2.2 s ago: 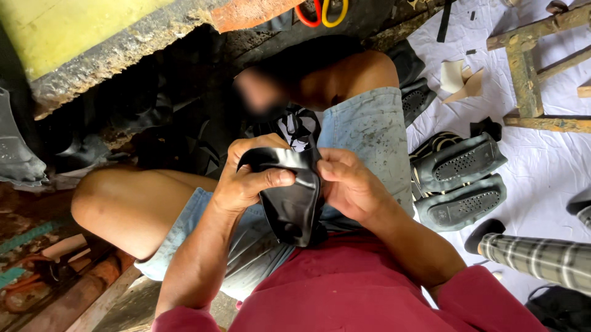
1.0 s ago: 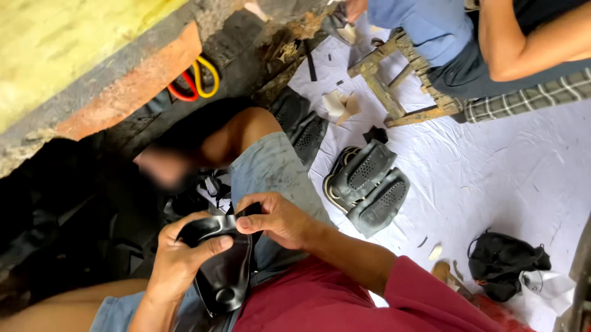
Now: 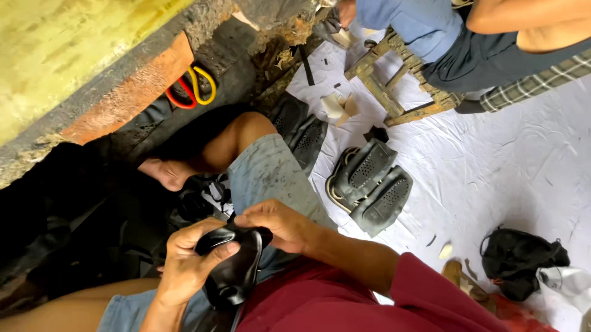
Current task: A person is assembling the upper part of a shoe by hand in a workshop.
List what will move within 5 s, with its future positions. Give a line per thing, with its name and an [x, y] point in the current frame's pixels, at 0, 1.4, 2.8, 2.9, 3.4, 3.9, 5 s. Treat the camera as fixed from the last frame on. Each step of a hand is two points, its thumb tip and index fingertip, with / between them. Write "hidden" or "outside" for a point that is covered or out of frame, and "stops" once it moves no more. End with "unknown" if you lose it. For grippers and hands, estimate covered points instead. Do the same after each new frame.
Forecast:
black leather-covered insole: [233, 266] [197, 265] [222, 228] [226, 196] [150, 223] [165, 234] [110, 239]
left hand: [238, 249]/[232, 242] [182, 263]/[170, 255] [210, 226]/[170, 199] [219, 248]/[201, 242] [206, 235]/[189, 206] [221, 256]/[209, 229] [166, 233]/[138, 207]
right hand: [238, 222]/[246, 235] [206, 235]/[210, 243] [251, 202]/[254, 196] [266, 177]/[261, 171] [231, 244]/[228, 222] [260, 228]/[286, 240] [192, 199]/[165, 205]

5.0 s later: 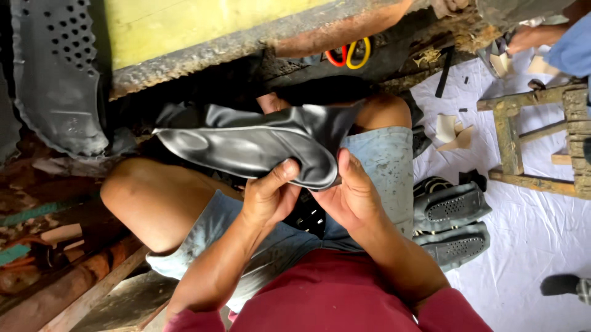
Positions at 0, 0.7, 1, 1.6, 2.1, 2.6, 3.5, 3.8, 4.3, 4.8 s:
black leather-covered insole: [259, 146] [269, 143] [259, 149] [267, 146] [253, 145] [257, 153] [266, 156] [256, 161] [280, 142] [318, 164]
left hand: [297, 165]/[284, 131] [280, 164]/[281, 136] [285, 170]/[281, 137] [291, 170]/[290, 142] [304, 172]/[300, 143] [309, 179]/[310, 154] [300, 195]/[302, 164] [303, 208]/[308, 170] [315, 197]/[315, 168] [332, 210]/[332, 185]
right hand: [340, 151]/[317, 143] [326, 178]/[318, 177] [331, 168]/[321, 171] [337, 167]/[329, 172] [343, 149]/[314, 143] [351, 160]/[326, 149] [369, 167]/[336, 183] [340, 208]/[328, 188] [349, 186]/[337, 193] [361, 192]/[332, 181]

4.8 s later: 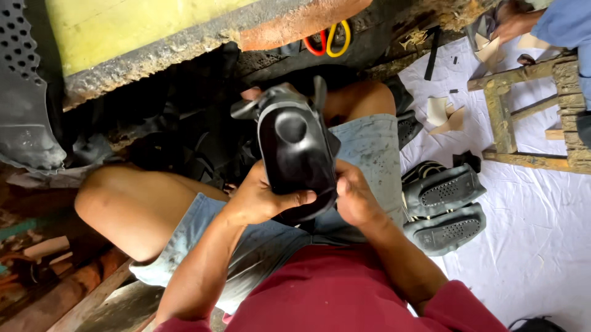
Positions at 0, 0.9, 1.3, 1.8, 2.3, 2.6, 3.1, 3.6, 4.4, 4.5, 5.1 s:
black leather-covered insole: [295, 155] [327, 183] [334, 210] [348, 214] [347, 195] [332, 187] [341, 181] [299, 201] [318, 201] [322, 195] [338, 216]
left hand: [313, 201]/[311, 176] [327, 203]/[312, 184] [336, 222]/[332, 197] [345, 230]/[340, 214] [339, 202]/[335, 175] [333, 189]/[329, 163] [334, 197]/[325, 149] [237, 166]/[290, 184] [311, 206]/[311, 197] [317, 205]/[317, 199] [336, 234]/[325, 233]
right hand: [342, 181]/[313, 171] [396, 210]/[349, 195] [349, 217]/[353, 212] [360, 231]/[379, 238] [371, 232]/[361, 193] [351, 200]/[355, 196] [359, 193]/[369, 169] [316, 198]/[319, 190] [319, 216]/[321, 186] [322, 210]/[329, 190] [344, 243]/[354, 223]

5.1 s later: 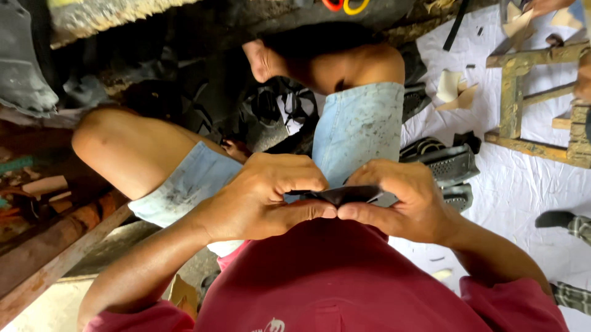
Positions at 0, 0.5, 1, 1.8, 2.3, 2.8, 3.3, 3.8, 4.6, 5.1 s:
black leather-covered insole: [340, 196] [341, 209] [339, 218] [315, 184] [315, 196] [317, 198] [307, 209] [304, 216] [302, 206] [303, 210]
left hand: [336, 214]/[326, 212] [336, 213]/[322, 225] [333, 226]/[330, 219] [296, 187]/[292, 194] [297, 210]/[290, 212] [297, 214]/[289, 214] [285, 226]/[285, 232] [287, 234]/[293, 236] [292, 245]/[291, 240] [294, 245]/[287, 238]
right hand: [341, 221]/[353, 203] [342, 211]/[381, 218] [345, 211]/[372, 224] [336, 247]/[381, 181] [315, 210]/[327, 168] [322, 208]/[336, 189] [305, 228]/[314, 200] [304, 244]/[308, 212] [303, 266]/[311, 223] [308, 244]/[333, 239]

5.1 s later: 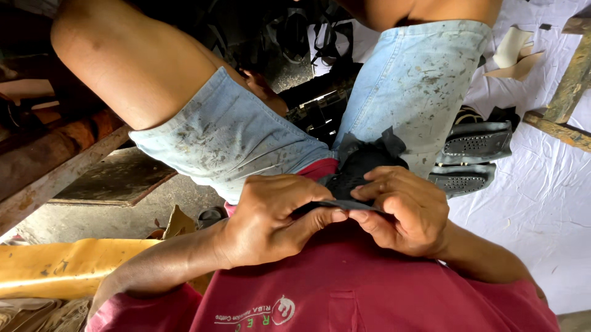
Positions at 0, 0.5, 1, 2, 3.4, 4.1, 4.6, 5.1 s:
black leather-covered insole: [356, 175] [361, 184] [362, 182] [370, 169] [342, 187] [342, 186] [353, 187] [365, 186]
left hand: [344, 218]/[335, 207] [352, 210]/[334, 220] [351, 206]/[340, 210] [344, 195]/[352, 167] [321, 202]/[323, 203] [324, 226]/[334, 212] [319, 240]/[328, 227] [337, 207]/[333, 210]
right hand: [353, 216]/[382, 214] [358, 206]/[391, 218] [358, 225]/[371, 203] [365, 180]/[385, 199] [344, 212]/[355, 193] [341, 208]/[352, 194] [349, 239]/[363, 220] [345, 204]/[376, 219]

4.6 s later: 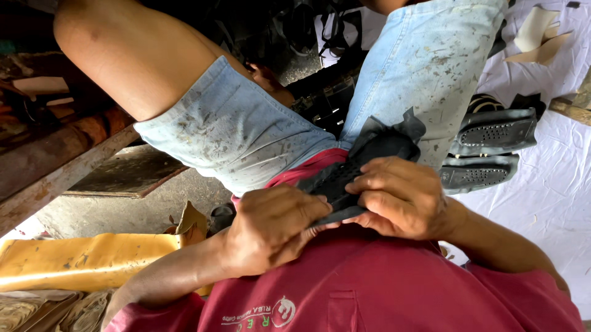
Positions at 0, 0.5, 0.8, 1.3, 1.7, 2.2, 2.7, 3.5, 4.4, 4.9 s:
black leather-covered insole: [356, 169] [369, 170] [360, 170] [362, 166] [357, 160] [347, 164] [350, 166] [354, 168] [359, 161] [373, 155]
left hand: [319, 223]/[329, 210] [340, 192]/[337, 195] [338, 189]/[332, 189] [329, 186]/[337, 141] [329, 185]/[321, 145] [310, 176]/[315, 150] [318, 187]/[323, 156] [326, 186]/[338, 175] [340, 204]/[335, 196] [350, 178]/[338, 184]
right hand: [351, 222]/[367, 205] [347, 188]/[381, 203] [343, 189]/[375, 195] [356, 185]/[384, 202] [354, 172]/[373, 193] [343, 206]/[350, 162] [342, 198]/[349, 165] [339, 202]/[344, 168] [346, 207]/[366, 188] [355, 178]/[378, 192]

